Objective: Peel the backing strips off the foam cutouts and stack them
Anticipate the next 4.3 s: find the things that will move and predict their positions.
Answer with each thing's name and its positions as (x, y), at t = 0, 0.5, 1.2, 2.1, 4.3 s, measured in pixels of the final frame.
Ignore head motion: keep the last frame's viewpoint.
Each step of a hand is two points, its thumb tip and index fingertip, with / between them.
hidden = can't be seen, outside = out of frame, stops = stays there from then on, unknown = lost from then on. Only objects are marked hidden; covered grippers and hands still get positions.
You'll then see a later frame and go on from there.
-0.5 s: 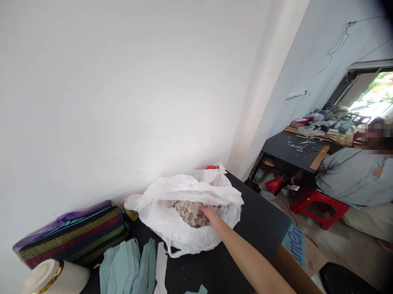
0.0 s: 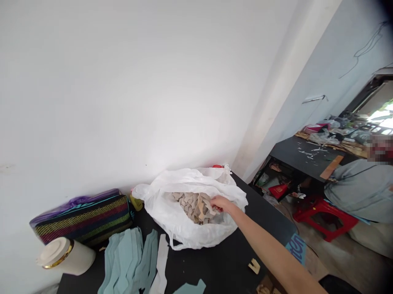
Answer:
beige foam strip: (212, 207) (217, 222) (180, 289) outside hidden
right hand: (209, 205)/(211, 206) (224, 223)/(218, 215) (192, 292)/(184, 280) outside outside

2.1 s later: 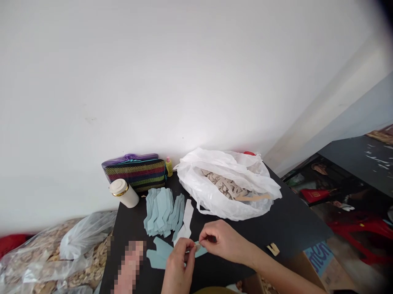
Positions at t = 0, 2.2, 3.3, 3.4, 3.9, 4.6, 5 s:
right hand: (204, 242)/(200, 248) (265, 277)/(259, 264) (217, 249)/(221, 257) (218, 245)/(223, 253) (219, 241)/(225, 249) (219, 244)/(223, 250) (220, 245)/(223, 251)

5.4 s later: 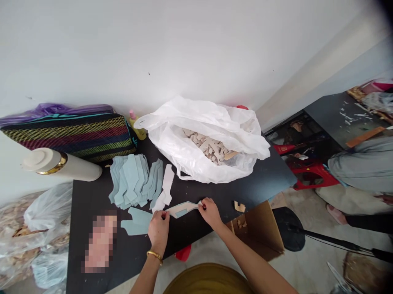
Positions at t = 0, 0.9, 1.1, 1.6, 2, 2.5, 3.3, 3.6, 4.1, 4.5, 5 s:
beige foam strip: (183, 207) (185, 207) (185, 208) (184, 208) (185, 208) (191, 204) (192, 203) (192, 202) (192, 204) (187, 205) (209, 191)
left hand: (166, 212)/(167, 216) (167, 214)/(167, 216) (168, 213)/(168, 216) (168, 214)/(168, 218) (169, 213)/(168, 217) (180, 212)/(184, 208) (181, 210)/(187, 205) (179, 212)/(187, 205) (179, 212)/(188, 205) (176, 214)/(183, 211) (172, 226)/(179, 223)

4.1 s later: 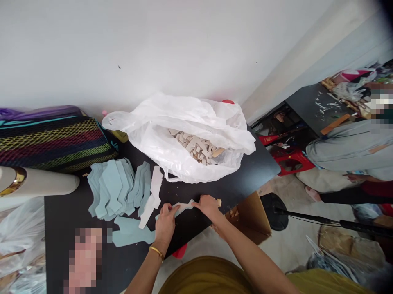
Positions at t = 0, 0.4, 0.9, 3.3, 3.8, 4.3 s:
beige foam strip: (182, 207) (177, 209) (198, 192) (198, 192) (198, 192) hidden
light blue cutout piece: (132, 229) (132, 229) (132, 229) (137, 215) (146, 220) (146, 220)
left hand: (170, 215)/(179, 207) (167, 218)/(174, 213) (163, 232)/(171, 226) unknown

